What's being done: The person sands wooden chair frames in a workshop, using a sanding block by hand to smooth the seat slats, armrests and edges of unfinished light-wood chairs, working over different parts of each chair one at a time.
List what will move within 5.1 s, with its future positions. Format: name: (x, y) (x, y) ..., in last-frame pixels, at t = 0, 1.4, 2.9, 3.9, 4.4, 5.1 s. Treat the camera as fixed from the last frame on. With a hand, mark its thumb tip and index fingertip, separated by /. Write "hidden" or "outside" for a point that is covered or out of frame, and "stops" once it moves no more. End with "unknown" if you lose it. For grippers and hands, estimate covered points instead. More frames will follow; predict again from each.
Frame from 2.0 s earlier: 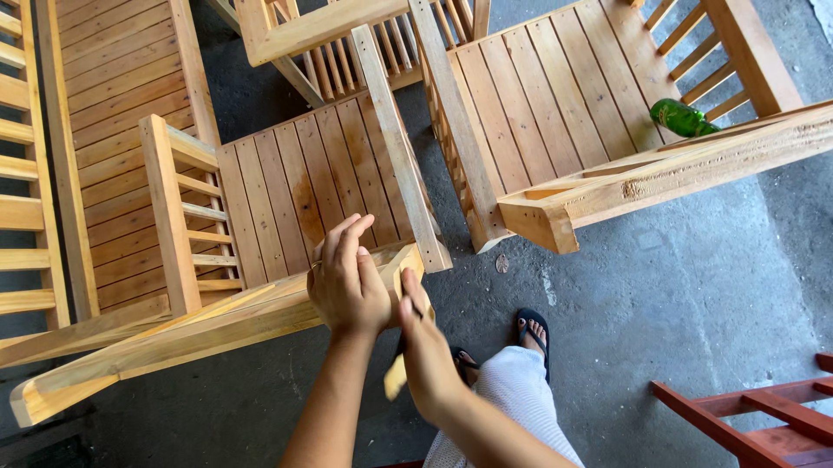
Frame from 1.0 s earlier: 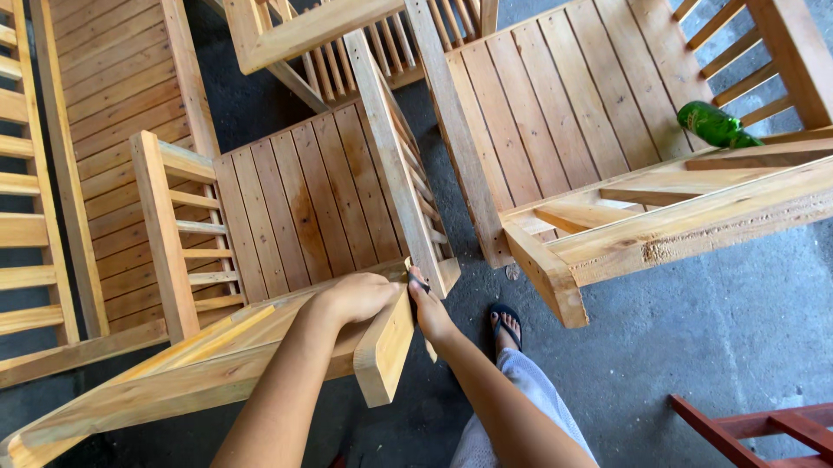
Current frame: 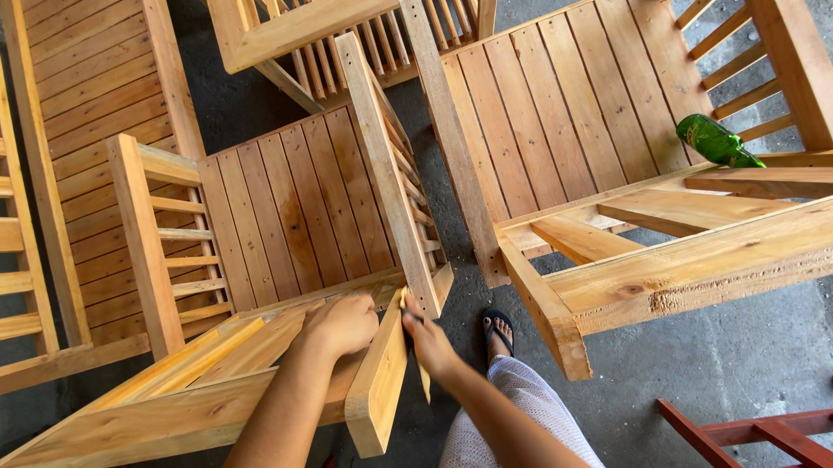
folded sheet of sandpaper: (415, 335) (415, 342) (440, 367) (369, 339) (354, 340) (355, 348)
left hand: (364, 316)/(368, 317) (364, 297)/(361, 244) (232, 322)/(223, 286) (229, 331)/(225, 312) (234, 330)/(232, 309) (235, 337)/(232, 314)
right hand: (402, 315)/(402, 295) (403, 320)/(396, 310) (380, 357)/(385, 348) (330, 342)/(364, 348) (328, 356)/(357, 361) (327, 354)/(338, 345)

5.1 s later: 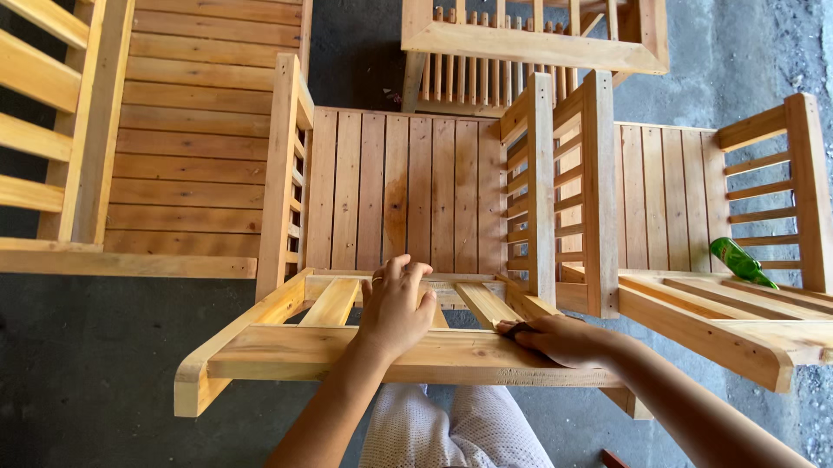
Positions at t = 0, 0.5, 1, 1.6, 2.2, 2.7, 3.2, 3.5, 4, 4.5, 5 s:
folded sheet of sandpaper: (523, 334) (530, 335) (511, 327) (513, 334) (513, 332) (492, 315) (494, 321) (502, 320) (540, 311) (489, 319) (493, 333)
left hand: (430, 293)/(424, 271) (439, 296)/(430, 271) (452, 293)/(437, 276) (442, 287)/(426, 273) (442, 284)/(424, 268) (441, 282)/(425, 269) (439, 280)/(423, 264) (440, 283)/(423, 269) (489, 281)/(460, 255) (511, 334)/(517, 321) (500, 358)/(518, 349)
right hand: (501, 333)/(488, 328) (517, 339)/(493, 327) (515, 337)/(488, 329) (524, 345)/(491, 333) (519, 342)/(488, 333) (510, 327)/(487, 319) (503, 328)/(479, 318) (505, 326)/(481, 321) (537, 297)/(518, 296) (546, 294)/(551, 278) (585, 316)/(590, 307)

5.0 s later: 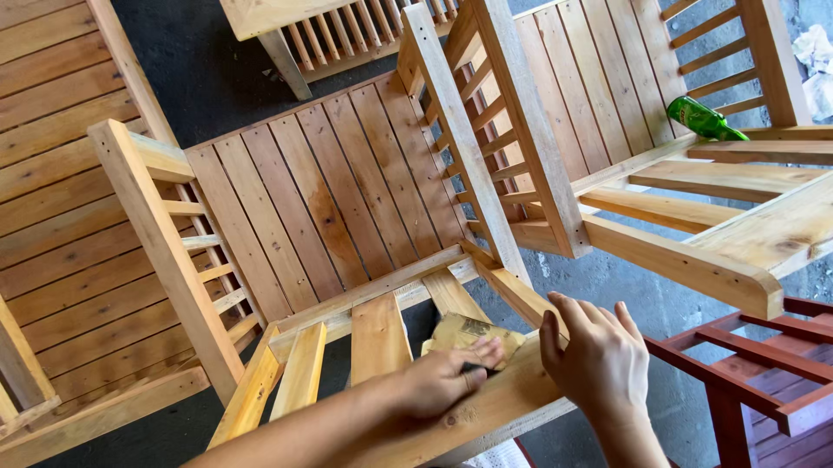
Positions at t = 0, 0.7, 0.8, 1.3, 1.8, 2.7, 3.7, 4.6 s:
folded sheet of sandpaper: (469, 341) (483, 326) (460, 337) (466, 338) (472, 314) (467, 322) (598, 252) (751, 422)
left hand: (483, 369)/(500, 344) (493, 351)/(511, 330) (474, 361)/(490, 347) (475, 362)/(495, 347) (475, 336)/(491, 320) (475, 336)/(490, 323) (599, 266)/(614, 246) (739, 410)/(775, 383)
right hand: (549, 312)/(552, 297) (556, 313)/(558, 297) (554, 314)/(556, 298) (553, 315)/(552, 301) (554, 315)/(555, 301) (549, 314)/(552, 301) (671, 361)/(758, 342) (731, 465)/outside

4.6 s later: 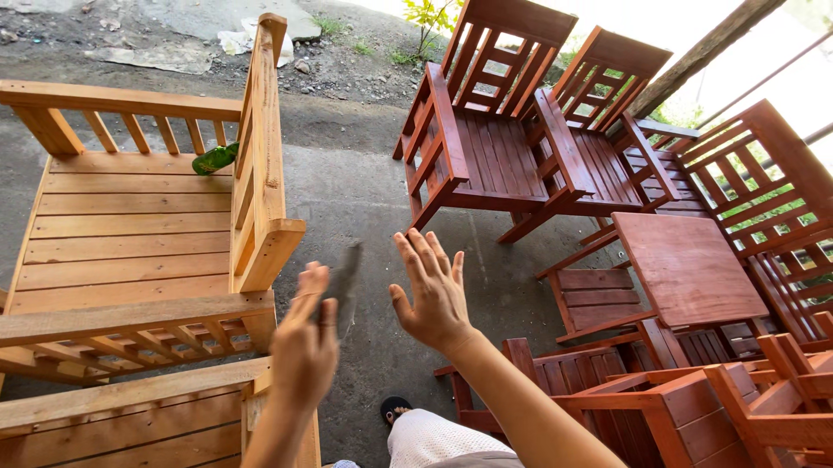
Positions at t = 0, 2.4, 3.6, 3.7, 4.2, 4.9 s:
folded sheet of sandpaper: (341, 289) hidden (252, 457) (263, 451) (285, 432) (267, 435)
left hand: (327, 297)/(319, 265) (277, 462)/outside (265, 435)/(263, 422) (274, 441)/(274, 432) (295, 433)/(293, 410) (278, 414)/(276, 403)
right hand: (394, 290)/(398, 237) (246, 394)/(252, 387) (251, 372)/(246, 366) (251, 372)/(248, 368) stops

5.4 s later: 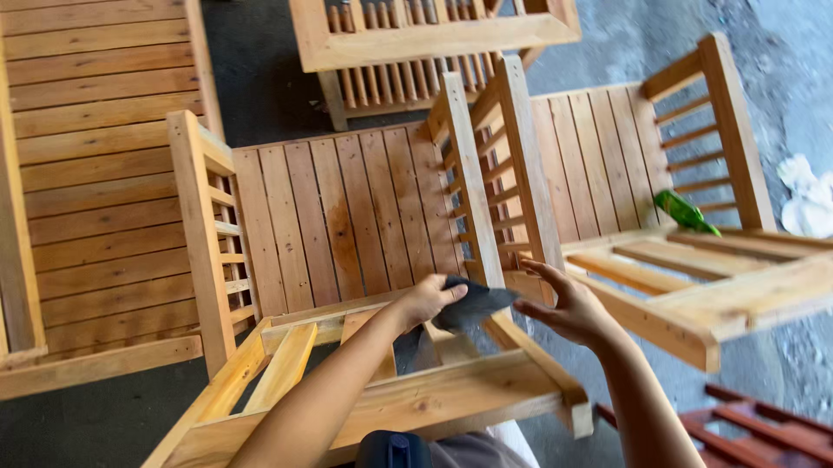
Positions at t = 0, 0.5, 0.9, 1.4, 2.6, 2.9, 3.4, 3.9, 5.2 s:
folded sheet of sandpaper: (474, 303) (479, 316) (430, 311) (450, 318) (444, 313) (458, 316) (447, 310) (450, 313) (459, 328)
left hand: (473, 284)/(479, 290) (411, 280)/(386, 263) (399, 287)/(377, 255) (397, 291)/(373, 262) (416, 280)/(394, 236) (414, 278)/(389, 243) (413, 277)/(387, 246) (409, 279)/(384, 248) (404, 273)/(377, 242)
right hand: (517, 306)/(521, 266) (480, 326)/(458, 319) (420, 341)/(413, 334) (443, 347)/(424, 334) (437, 349)/(420, 337) (453, 343)/(443, 329) (443, 337)/(436, 327) (449, 341)/(430, 333) (460, 351)/(440, 333)

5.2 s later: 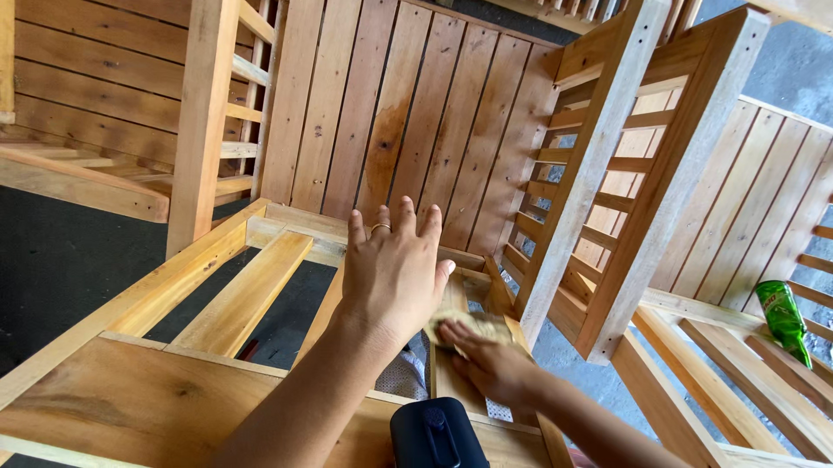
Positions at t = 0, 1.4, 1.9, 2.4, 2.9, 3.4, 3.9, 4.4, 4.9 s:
folded sheet of sandpaper: (469, 330) (469, 313) (464, 308) (466, 278) (457, 287) (477, 278) (467, 281) (479, 298) (474, 304)
right hand: (458, 358)/(445, 323) (460, 326)/(450, 300) (460, 329)/(453, 299) (446, 292)/(442, 272) (446, 297)/(448, 290) (446, 282)/(449, 283) (453, 303)/(449, 290) (462, 309)/(458, 298) (460, 327)/(453, 309)

